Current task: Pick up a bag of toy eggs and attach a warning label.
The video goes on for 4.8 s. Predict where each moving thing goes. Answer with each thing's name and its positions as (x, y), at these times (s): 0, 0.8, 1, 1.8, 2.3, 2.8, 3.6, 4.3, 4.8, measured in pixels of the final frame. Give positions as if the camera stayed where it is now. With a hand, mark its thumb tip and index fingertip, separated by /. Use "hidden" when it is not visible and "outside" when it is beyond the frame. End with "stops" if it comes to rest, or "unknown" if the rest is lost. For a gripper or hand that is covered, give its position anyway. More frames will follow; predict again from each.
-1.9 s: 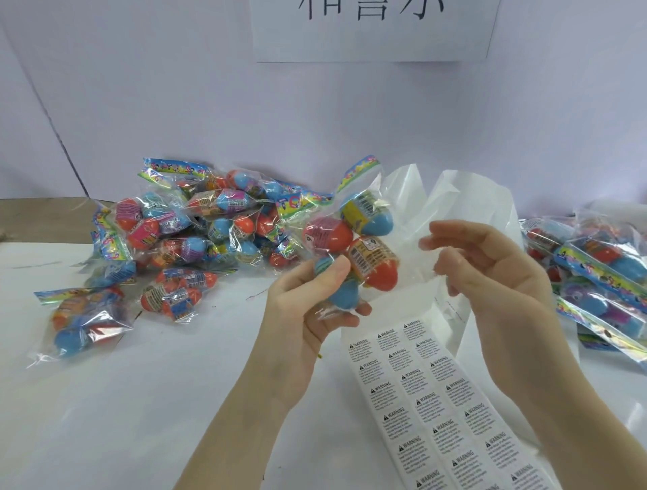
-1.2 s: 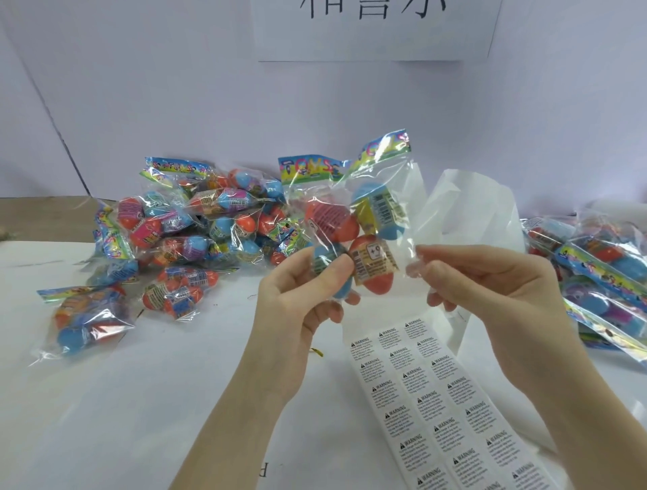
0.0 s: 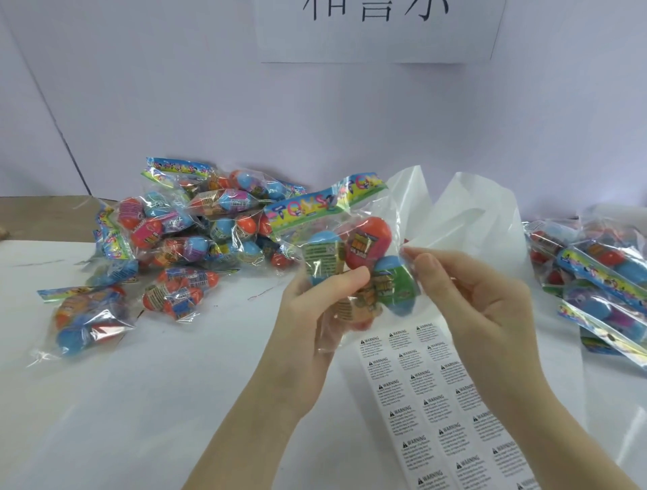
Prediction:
bag of red and blue toy eggs: (349, 258) (342, 264) (345, 259) (341, 263) (339, 263) (336, 263) (342, 268) (409, 234) (392, 233)
left hand: (373, 280)/(379, 273) (385, 266)/(400, 263) (365, 265)/(390, 263) (367, 266)/(377, 250) (373, 264)/(383, 268) (367, 261)/(387, 269) (399, 275)/(391, 260) (384, 277)/(392, 292) (388, 285)/(372, 309)
right hand: (403, 256)/(397, 250) (388, 277)/(392, 258) (366, 297)/(372, 279) (395, 292)/(390, 281) (398, 279)/(405, 290) (387, 284)/(389, 267) (424, 283)/(420, 274) (447, 259)/(423, 275) (412, 279)/(400, 277)

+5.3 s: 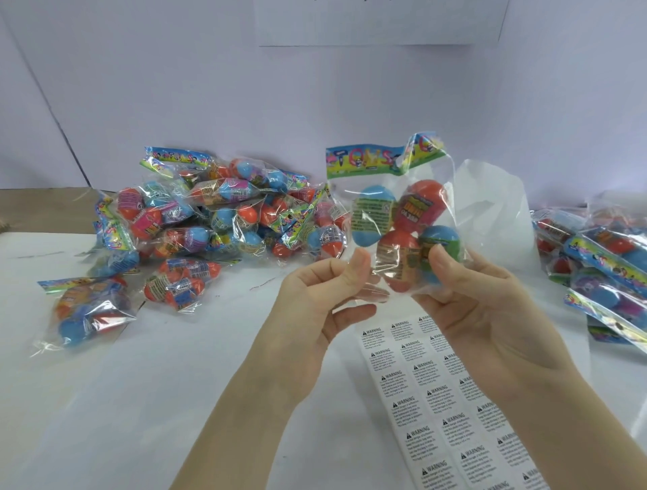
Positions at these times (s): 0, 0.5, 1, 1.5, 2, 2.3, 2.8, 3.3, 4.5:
bag of red and blue toy eggs: (397, 218) (407, 220) (419, 227) (353, 235) (290, 245) (311, 242) (349, 261) (310, 245) (291, 239)
long strip of warning labels: (427, 373) (427, 373) (427, 373) (427, 373) (427, 373) (427, 373) (406, 356) (387, 335) (377, 330)
small white warning label: (429, 324) (429, 324) (429, 324) (429, 324) (429, 324) (429, 324) (429, 324) (419, 270) (408, 268)
left hand: (371, 260)/(379, 283) (372, 261)/(388, 278) (402, 256)/(418, 260) (382, 254)/(393, 246) (325, 235)/(331, 247) (331, 236)/(361, 247) (379, 262)/(389, 259) (338, 238)/(348, 236) (324, 234)/(331, 239)
right hand: (437, 261)/(431, 266) (452, 253)/(428, 243) (401, 259)/(450, 209) (395, 267)/(399, 236) (439, 245)/(457, 250) (411, 305)/(426, 275) (418, 266)/(454, 225) (432, 278)/(423, 239) (407, 266)/(413, 265)

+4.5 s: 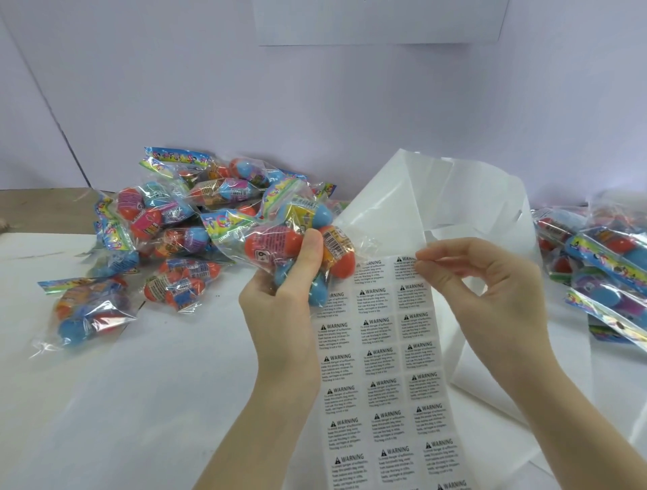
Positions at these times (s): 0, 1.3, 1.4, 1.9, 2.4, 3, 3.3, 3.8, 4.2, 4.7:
bag of red and blue toy eggs: (291, 238) (322, 240) (325, 240) (334, 240) (333, 237) (341, 233) (344, 240) (346, 242) (381, 265) (632, 235)
long strip of warning labels: (377, 329) (349, 350) stops
small white warning label: (408, 268) (441, 252) (434, 259) (394, 278) (400, 265) (398, 269) (398, 276) (401, 279) (430, 294) hidden
left hand: (324, 234)/(331, 239) (356, 246)/(352, 256) (361, 251)/(355, 258) (377, 253)/(379, 254) (378, 248)/(378, 256) (406, 285)/(382, 262) (414, 291)/(383, 273) (403, 290)/(377, 268) (383, 281)/(391, 269) (225, 275)/(162, 253)
right hand: (408, 265)/(413, 265) (447, 256)/(455, 245) (442, 263)/(449, 250) (394, 283)/(404, 270) (374, 282)/(385, 247) (414, 271)/(385, 287) (417, 263)/(388, 296) (417, 255)/(386, 290) (398, 288)/(393, 299) (394, 302)/(421, 193)

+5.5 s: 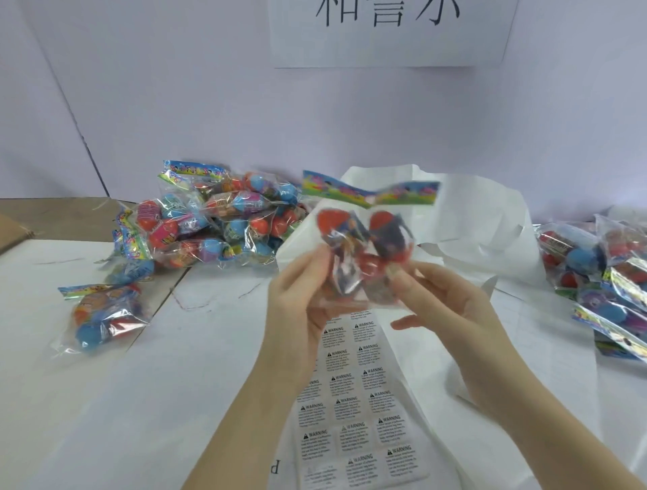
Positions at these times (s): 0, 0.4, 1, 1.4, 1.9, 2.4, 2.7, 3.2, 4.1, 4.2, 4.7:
bag of red toy eggs: (364, 242) (393, 292) (409, 257) (367, 255) (389, 267) (390, 243) (358, 242) (367, 247) (387, 252) (400, 251) (411, 240)
left hand: (337, 241)/(366, 254) (419, 303)/(409, 306) (432, 299)/(422, 272) (377, 267)/(387, 267) (392, 274)/(393, 281) (430, 296)/(415, 257) (372, 263)/(386, 264) (391, 260)/(388, 261) (375, 266)/(404, 253) (377, 265)/(384, 242) (370, 266)/(375, 258)
right hand: (398, 289)/(376, 269) (401, 308)/(383, 308) (384, 286)/(415, 258) (416, 274)/(419, 242) (404, 288)/(389, 272) (396, 283)/(411, 250) (439, 269)/(433, 249) (422, 267)/(422, 257) (412, 285)/(391, 276) (418, 285)/(402, 277) (421, 290)/(417, 260)

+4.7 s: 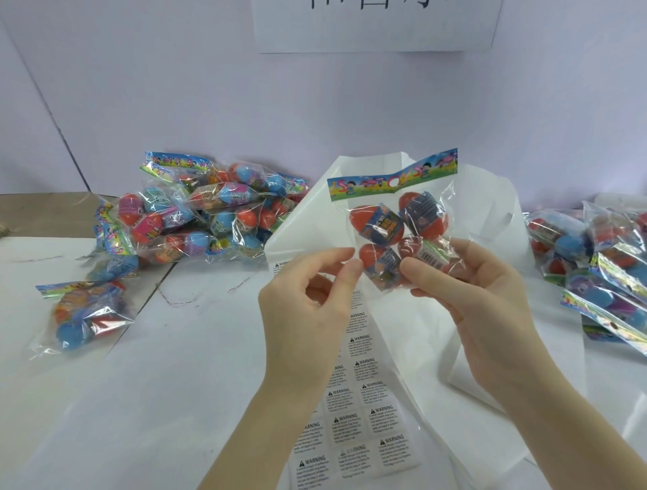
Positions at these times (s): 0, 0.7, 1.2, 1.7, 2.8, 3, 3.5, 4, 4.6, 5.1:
bag of red toy eggs: (400, 226) (399, 222) (343, 219) (326, 201) (313, 208) (314, 208) (325, 213) (318, 215) (324, 211) (335, 217)
long strip of warning labels: (354, 346) (354, 346) (354, 346) (354, 346) (373, 329) (372, 326) (386, 336) (384, 333) (380, 339) (379, 346)
small white warning label: (314, 262) (314, 262) (314, 262) (314, 262) (314, 262) (314, 262) (314, 262) (375, 279) (374, 285) (375, 292)
left hand: (360, 256)/(365, 247) (348, 240)/(355, 241) (372, 255)/(374, 244) (346, 258)/(348, 241) (322, 238)/(338, 239) (330, 238)/(342, 238) (346, 246)/(351, 247) (337, 241)/(348, 242) (340, 246)/(348, 244) (353, 253)/(361, 254)
right hand: (412, 278)/(408, 249) (387, 289)/(418, 237) (369, 297)/(392, 244) (347, 318)/(374, 262) (398, 268)/(393, 261) (391, 272)/(391, 257) (379, 291)/(379, 264) (378, 286)/(378, 261) (377, 283)/(374, 266) (371, 287)/(373, 276)

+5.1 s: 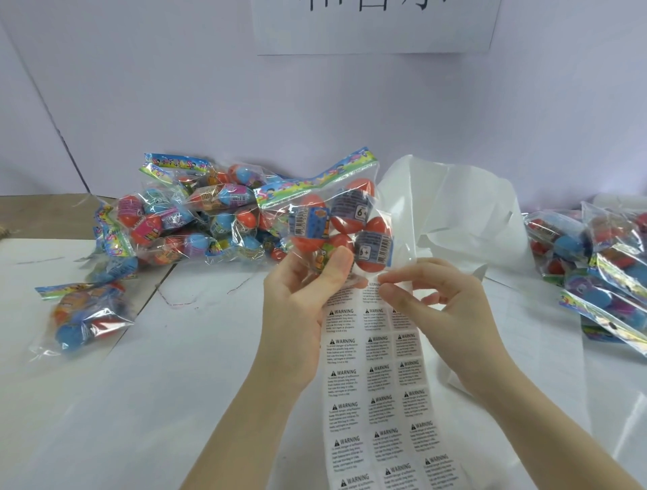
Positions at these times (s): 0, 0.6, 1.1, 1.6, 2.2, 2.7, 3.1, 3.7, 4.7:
bag of red toy eggs: (334, 218) (343, 216) (317, 216) (306, 221) (350, 238) (341, 234) (342, 237) (343, 236) (357, 238)
long strip of warning labels: (378, 347) (378, 348) (373, 345) (372, 364) (367, 361) stops
small white warning label: (374, 293) (375, 292) (371, 290) (366, 306) (445, 237) (461, 235) (452, 238) (466, 230) (459, 224)
left hand: (352, 254)/(360, 255) (358, 259)/(362, 266) (343, 250)/(343, 258) (335, 242)/(332, 252) (367, 260)/(366, 253) (381, 263)/(365, 243) (383, 267)/(376, 255) (377, 262)/(376, 255) (385, 280)/(386, 259)
right hand: (370, 288)/(372, 277) (373, 289)/(378, 282) (371, 289)/(376, 279) (365, 299)/(373, 301) (387, 276)/(450, 238) (400, 264)/(471, 237) (414, 274)/(458, 232) (409, 266)/(474, 227) (420, 271)/(470, 226)

